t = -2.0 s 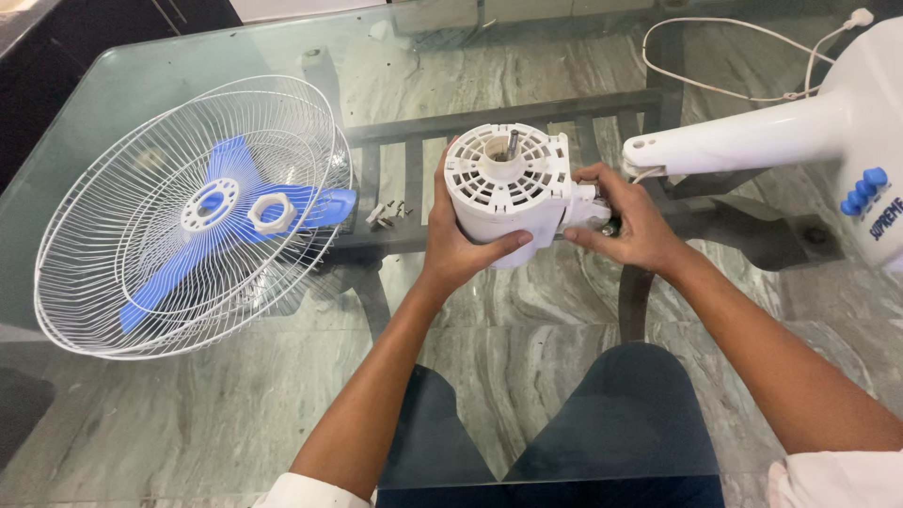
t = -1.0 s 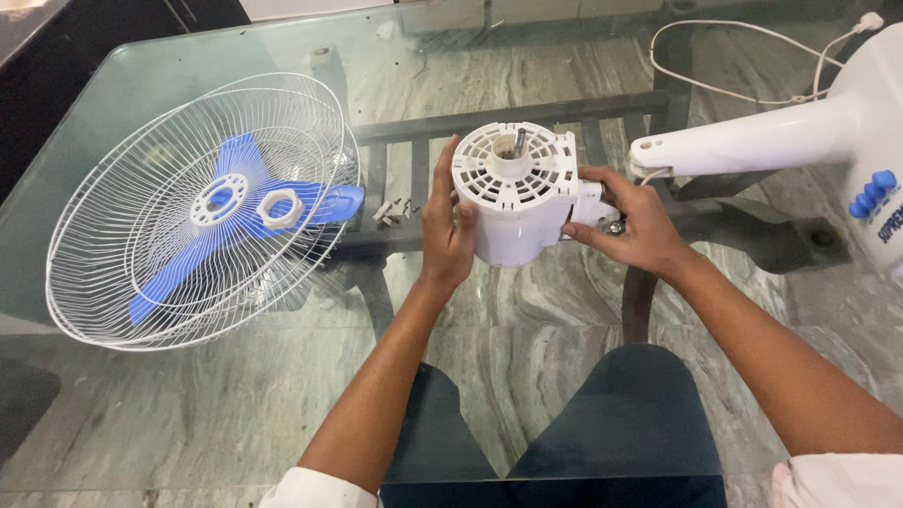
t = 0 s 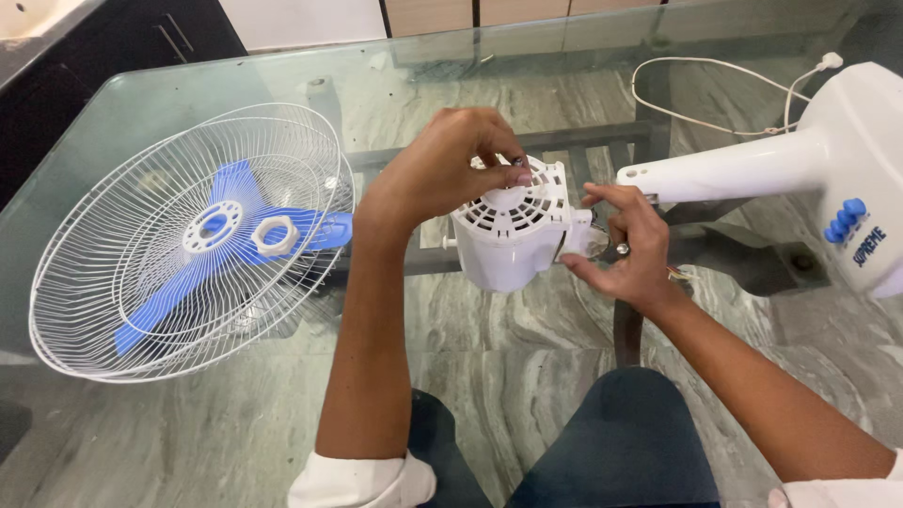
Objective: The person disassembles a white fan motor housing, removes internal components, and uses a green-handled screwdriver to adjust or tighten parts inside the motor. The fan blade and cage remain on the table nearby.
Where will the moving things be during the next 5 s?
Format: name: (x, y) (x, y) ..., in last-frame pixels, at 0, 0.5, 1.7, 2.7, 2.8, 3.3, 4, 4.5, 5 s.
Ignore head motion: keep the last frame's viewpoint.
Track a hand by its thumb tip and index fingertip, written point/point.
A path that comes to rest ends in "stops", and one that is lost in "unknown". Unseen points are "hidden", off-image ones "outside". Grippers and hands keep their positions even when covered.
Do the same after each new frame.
white fan motor housing: (511, 226) (515, 225) (510, 226) (529, 245) (530, 245) (523, 243) (499, 226) (510, 232) (516, 237)
green-handled screwdriver: (621, 250) (620, 262) (631, 259) (627, 245) (623, 242) (636, 253) (584, 283) (590, 293) (600, 291)
left hand: (529, 180)/(527, 162) (527, 166)/(528, 158) (524, 156)/(525, 153) (551, 183)/(558, 173) (552, 184)/(559, 179) (536, 175)/(543, 170) (505, 149)/(510, 150) (517, 157)/(521, 151) (534, 174)/(547, 174)
right hand: (560, 256)/(591, 183) (557, 260)/(592, 203) (568, 256)/(605, 199) (605, 253)/(580, 191) (602, 254)/(571, 196) (626, 269)/(593, 229) (537, 274)/(561, 235) (548, 278)/(575, 241) (555, 275)/(583, 242)

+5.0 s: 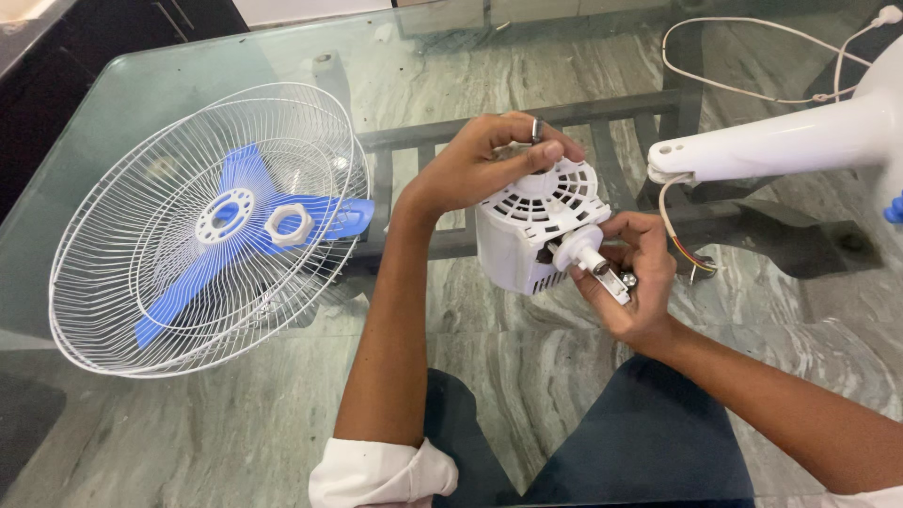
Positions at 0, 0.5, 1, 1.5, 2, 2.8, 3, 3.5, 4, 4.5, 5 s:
white fan motor housing: (538, 223) (561, 211) (580, 176) (599, 172) (620, 159) (638, 178) (638, 180) (650, 187) (614, 194) (551, 205) (551, 207)
green-handled screwdriver: (628, 279) (637, 278) (616, 250) (630, 255) hidden hidden hidden hidden hidden hidden hidden
left hand: (558, 155)/(572, 154) (591, 119)/(594, 138) (597, 128)/(601, 111) (631, 148)/(631, 118) (634, 123)/(633, 90) (673, 154)/(680, 122) (668, 159)/(681, 128) (697, 195)/(686, 160) (634, 145)/(616, 139) (566, 103)/(550, 141) (555, 106)/(556, 142)
right hand: (579, 263)/(610, 227) (592, 253)/(631, 222) (555, 246)/(631, 169) (570, 236)/(633, 178) (562, 254)/(632, 182) (587, 240)/(604, 196) (587, 240)/(587, 207) (606, 247)/(600, 199) (594, 254)/(599, 205) (613, 215)/(622, 192) (613, 214)/(625, 194)

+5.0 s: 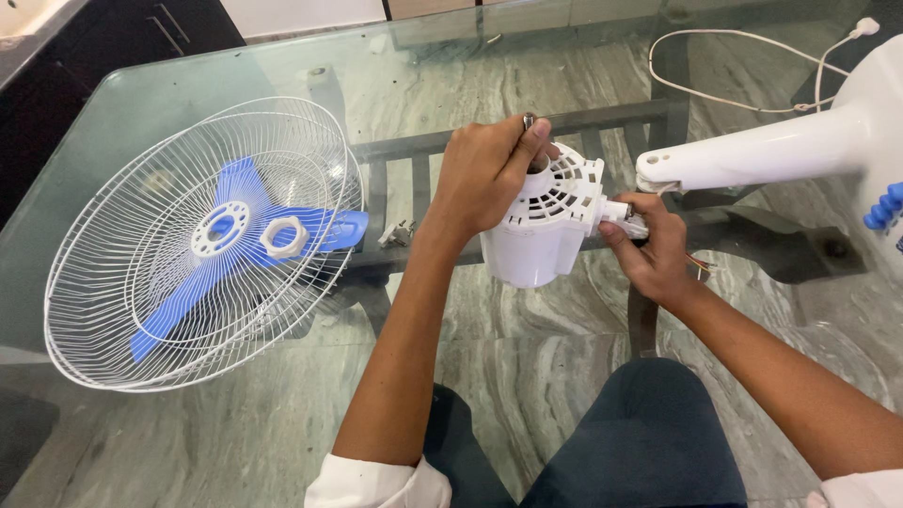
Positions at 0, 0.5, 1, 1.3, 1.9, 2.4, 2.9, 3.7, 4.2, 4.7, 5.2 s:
left hand: (543, 120)/(546, 154) (542, 120)/(540, 156) (535, 116)/(540, 151) (537, 123)/(542, 149) (541, 202)/(540, 204) (541, 227)/(542, 237) (546, 221)/(551, 195) (551, 229)/(554, 200) (549, 232)/(546, 237) (548, 229)/(544, 237) (574, 226)/(573, 210)
right hand: (603, 223)/(614, 204) (600, 222)/(613, 210) (600, 225)/(612, 214) (606, 217)/(618, 204) (616, 216)/(617, 192) (611, 225)/(608, 197) (612, 227)/(611, 196) (610, 229)/(607, 196) (612, 227)/(608, 199) (609, 231)/(604, 200) (627, 217)/(611, 193)

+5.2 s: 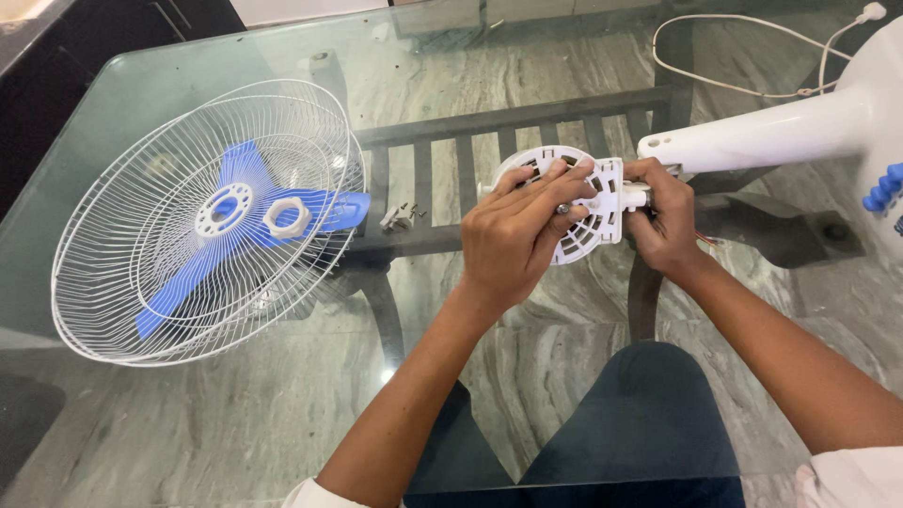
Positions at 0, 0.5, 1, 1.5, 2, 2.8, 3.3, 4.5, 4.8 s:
white fan motor housing: (559, 203) (562, 203) (558, 204) (548, 203) (547, 185) (555, 174) (550, 181) (555, 172) (554, 172)
green-handled screwdriver: hidden hidden hidden hidden hidden hidden (647, 118) (624, 92) (623, 93)
left hand: (584, 207)/(584, 191) (583, 218)/(592, 199) (580, 214)/(587, 196) (561, 195)/(564, 192) (553, 153)/(559, 151) (553, 76)/(554, 110) (578, 87)/(576, 103) (403, 174)/(407, 170) (399, 183)/(401, 178)
right hand: (635, 202)/(620, 177) (638, 201)/(625, 169) (631, 201)/(622, 171) (622, 201)/(615, 171) (615, 198)/(614, 167) (633, 162)/(664, 141) (598, 85)/(614, 70) (568, 111)/(566, 93) (566, 113)/(566, 95)

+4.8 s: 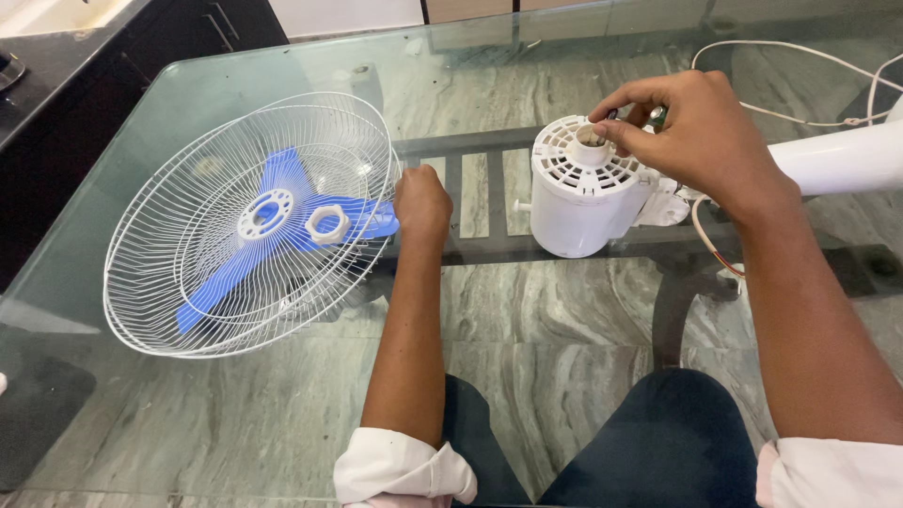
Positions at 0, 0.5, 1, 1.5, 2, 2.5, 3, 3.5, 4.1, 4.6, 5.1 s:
white fan motor housing: (586, 189) (586, 190) (594, 193) (594, 193) (594, 193) (594, 193) (594, 193) (588, 187) (586, 195) (573, 239) (563, 223)
green-handled screwdriver: (657, 116) (678, 112) (773, 67) (782, 63) (764, 72) (768, 69) (762, 88) (732, 86) (701, 94) (683, 186) (660, 256)
small metal screw: hidden hidden hidden hidden hidden (629, 72) (634, 111) (638, 104) (618, 109) (607, 139) hidden
left hand: (429, 194)/(431, 189) (434, 172)/(438, 171) (647, 73)/(659, 53) (634, 79)/(632, 54) (633, 75)/(618, 88) (622, 53)/(606, 102) (634, 121)/(615, 131) (590, 132)/(595, 110) (610, 127)/(592, 122) (592, 176)/(576, 173) (585, 284)/(499, 180)
right hand: (600, 133)/(601, 116) (611, 131)/(620, 97) (667, 57)/(664, 48) (650, 70)/(651, 54) (648, 59)/(640, 48) (628, 83)/(632, 62) (653, 126)/(648, 109) (654, 113)/(653, 91) (633, 120)/(636, 98) (610, 155)/(619, 130) (638, 216)/(651, 203)

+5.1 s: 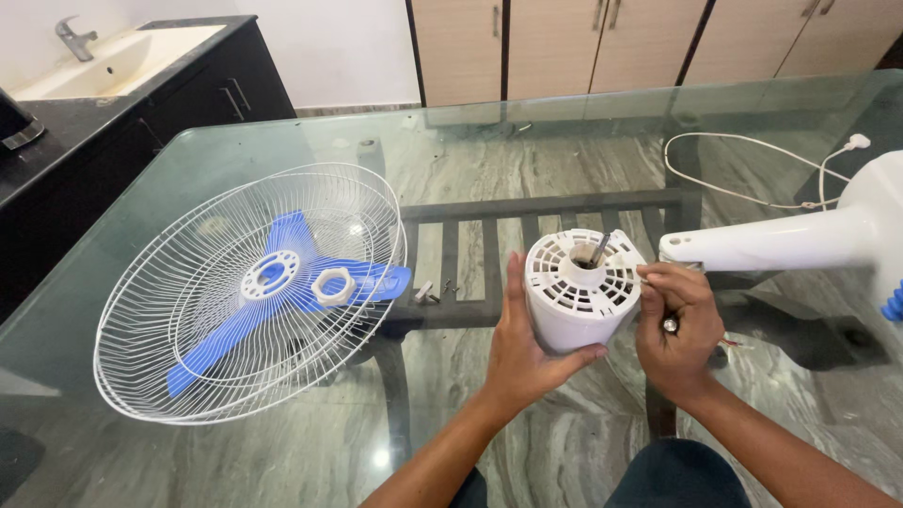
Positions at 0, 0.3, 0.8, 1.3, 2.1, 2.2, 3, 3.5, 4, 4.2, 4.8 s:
white fan motor housing: (581, 291) (584, 289) (571, 312) (572, 303) (586, 312) (582, 308) (592, 308) (595, 313) (582, 311) (569, 305) (540, 285)
green-handled screwdriver: (670, 325) (673, 324) (666, 337) (664, 353) (677, 320) (673, 324) (687, 312) (681, 312) (681, 320) (679, 327) (666, 345)
small metal screw: hidden hidden hidden hidden hidden hidden (674, 269) (667, 270) (669, 282) (670, 287) (648, 307)
left hand: (603, 349)/(520, 249) (601, 353)/(528, 256) (550, 346)/(548, 284) (555, 341)/(530, 266) (575, 358)/(535, 267) (577, 358)/(533, 264) (580, 357)/(539, 266) (584, 360)/(542, 267) (581, 355)/(533, 267) (577, 357)/(528, 266) (549, 346)/(529, 277)
right hand: (647, 286)/(659, 275) (650, 286)/(663, 276) (646, 304)/(659, 293) (641, 321)/(650, 308) (664, 286)/(673, 280) (658, 290)/(667, 283) (676, 276)/(678, 278) (670, 276)/(676, 271) (670, 286)/(676, 281) (666, 292)/(676, 284) (646, 311)/(656, 302)

